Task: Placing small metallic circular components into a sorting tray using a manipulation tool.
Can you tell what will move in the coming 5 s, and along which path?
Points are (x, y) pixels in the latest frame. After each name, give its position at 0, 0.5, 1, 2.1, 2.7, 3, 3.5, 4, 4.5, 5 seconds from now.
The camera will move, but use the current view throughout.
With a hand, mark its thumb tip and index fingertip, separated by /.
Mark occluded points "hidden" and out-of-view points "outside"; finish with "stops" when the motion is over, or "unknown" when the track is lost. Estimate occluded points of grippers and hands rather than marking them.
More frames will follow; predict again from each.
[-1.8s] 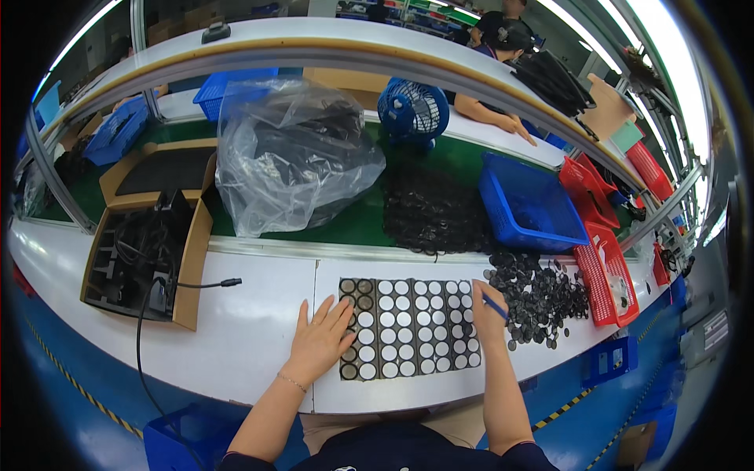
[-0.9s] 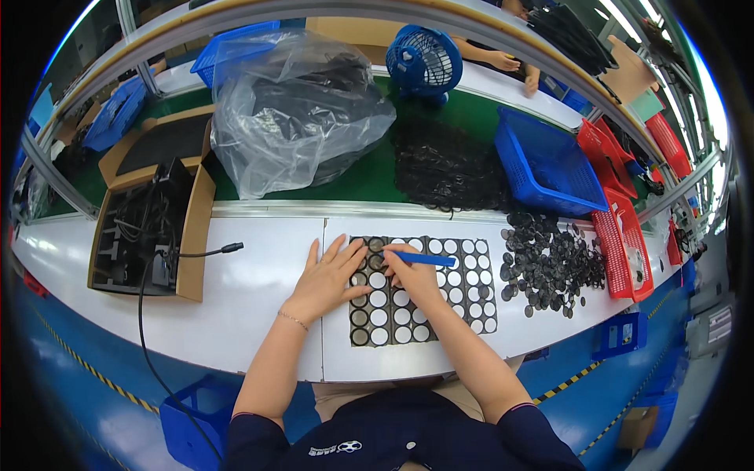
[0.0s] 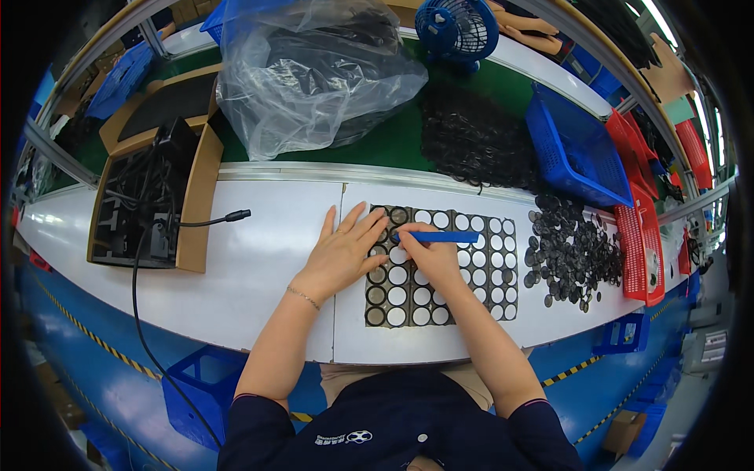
blue tweezers: (441, 237) (534, 247) (443, 220) (562, 252) (453, 233) (423, 220) (387, 255) (473, 247) (424, 239) (547, 251)
left hand: (383, 260)/(383, 220) (383, 252)/(382, 216) (379, 251)/(379, 215) (380, 248)/(380, 218) (356, 226)/(361, 213) (356, 234)/(363, 222) (359, 248)/(365, 223) (351, 266)/(361, 237) (355, 271)/(367, 241) (355, 275)/(363, 247)
right hand: (399, 235)/(399, 229) (504, 224)/(504, 217) (401, 216)/(397, 214) (549, 236)/(551, 230) (416, 225)/(409, 218) (384, 218)/(380, 213) (376, 227)/(375, 214) (440, 235)/(435, 229) (383, 239)/(381, 232) (524, 229)/(524, 221)

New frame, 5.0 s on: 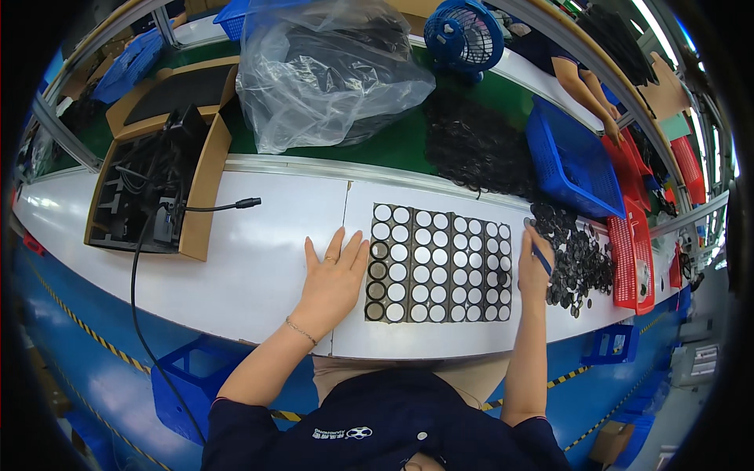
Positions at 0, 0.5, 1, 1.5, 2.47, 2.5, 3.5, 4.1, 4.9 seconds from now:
blue tweezers: (541, 257) (423, 258) (382, 303) (511, 340) (553, 208) (549, 207) (498, 231) (495, 244) (497, 238)
left hand: (354, 272)/(364, 245) (353, 287)/(364, 261) (351, 289)/(361, 261) (358, 288)/(359, 258) (338, 274)/(342, 248) (337, 275)/(340, 250) (312, 243)/(299, 217) (335, 171)/(321, 159) (334, 167)/(329, 153)
right hand: (519, 234)/(519, 227) (382, 255)/(378, 250) (385, 264)/(385, 251) (508, 307)/(513, 293) (566, 200)/(568, 183) (563, 200)/(565, 184) (497, 210)/(510, 193) (492, 210)/(497, 196) (494, 211)/(497, 200)

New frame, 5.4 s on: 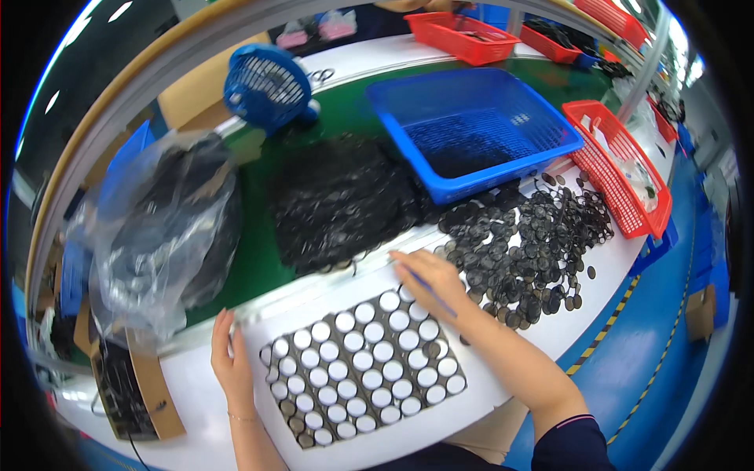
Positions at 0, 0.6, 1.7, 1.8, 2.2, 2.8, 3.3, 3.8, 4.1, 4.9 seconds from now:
blue tweezers: (429, 290) (379, 424) outside (421, 416) (388, 411) (349, 420) (485, 340) (345, 396) (346, 396) (449, 369)
left hand: (235, 334)/(229, 316) (289, 434)/(288, 425) (304, 447)/(307, 443) (304, 447)/(307, 443) (292, 435)/(294, 425) (295, 434)/(301, 426) (293, 434)/(300, 425) (282, 421)/(289, 407) stops
right hand: (399, 269)/(392, 254) (336, 421)/(330, 410) (334, 440)/(316, 426) (394, 383)/(386, 368) (346, 407)/(343, 393) (312, 425)/(309, 415) (450, 321)/(449, 306) (304, 402)/(302, 391) (303, 404)/(302, 394) (396, 342)/(392, 328)

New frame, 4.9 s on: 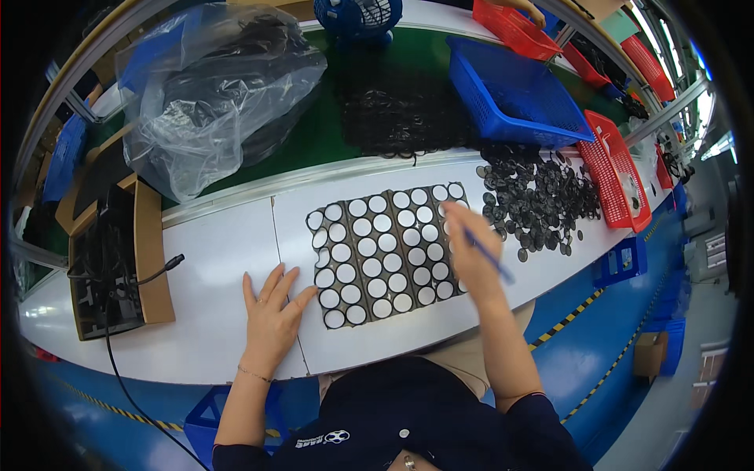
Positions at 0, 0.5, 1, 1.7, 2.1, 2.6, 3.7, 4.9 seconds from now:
blue tweezers: (485, 254) (524, 303) (465, 276) (554, 257) (548, 273) (508, 262) (521, 304) (527, 294)
left hand: (295, 305)/(311, 292) (364, 301)/(379, 286) (445, 288)/(451, 275) (445, 294)/(454, 281) (450, 298)/(460, 285) (449, 304)/(461, 288) (455, 311)/(465, 287) (455, 310)/(467, 283)
right hand: (445, 223)/(442, 212) (499, 277)/(497, 269) (458, 250)/(466, 243) (532, 231)/(527, 231) (531, 249)/(523, 248) (503, 271)/(506, 270) (500, 281)/(493, 277) (502, 272)/(502, 259)

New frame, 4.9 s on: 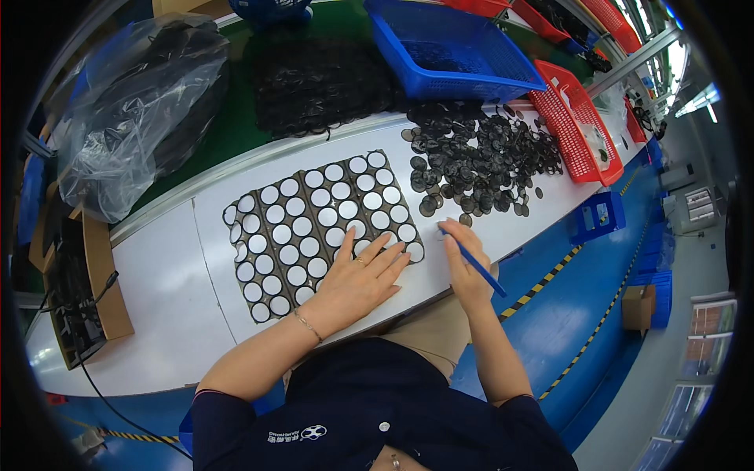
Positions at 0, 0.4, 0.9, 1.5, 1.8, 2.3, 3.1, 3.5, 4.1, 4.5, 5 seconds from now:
blue tweezers: (475, 264) (447, 270) (438, 279) (442, 247) (432, 258) (441, 225) (461, 196) (431, 201) (418, 213) (444, 177) (422, 179)
left hand: (395, 289)/(403, 258) (393, 290)/(399, 256) (394, 290)/(398, 257) (391, 271)/(393, 239) (390, 272)/(391, 240) (387, 256)/(387, 220) (386, 243)/(385, 209) (380, 238)/(374, 200) unknown
right hand: (443, 242)/(442, 228) (412, 254)/(409, 240) (406, 255)/(404, 240) (409, 232)/(403, 220) (401, 235)/(397, 220) (405, 209)/(400, 199) (423, 174)/(421, 165) (392, 191)/(387, 182) (387, 197)/(385, 183) (405, 160)/(401, 152) (385, 171)/(381, 164)

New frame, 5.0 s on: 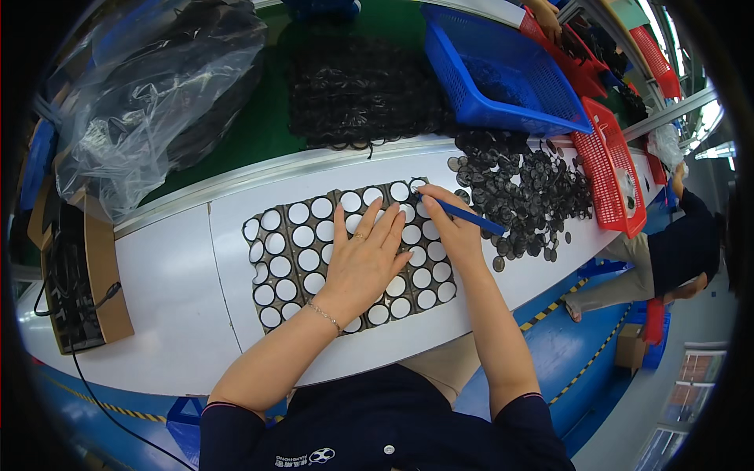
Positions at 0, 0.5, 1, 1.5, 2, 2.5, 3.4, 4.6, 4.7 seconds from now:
blue tweezers: (464, 214) (483, 197) (451, 219) (421, 248) (458, 248) (456, 246) (462, 268) (465, 292) (465, 292)
left hand: (406, 256)/(400, 215) (407, 255)/(400, 218) (406, 253)/(395, 217) (403, 253)/(393, 215) (403, 249)/(388, 208) stops
right hand: (427, 200)/(422, 190) (468, 171)/(471, 157) (411, 206)/(406, 197) (402, 209)/(400, 194) (420, 229)/(417, 216) (413, 231)/(410, 219) (419, 251)/(414, 240) (424, 274)/(420, 262) (424, 274)/(420, 262)

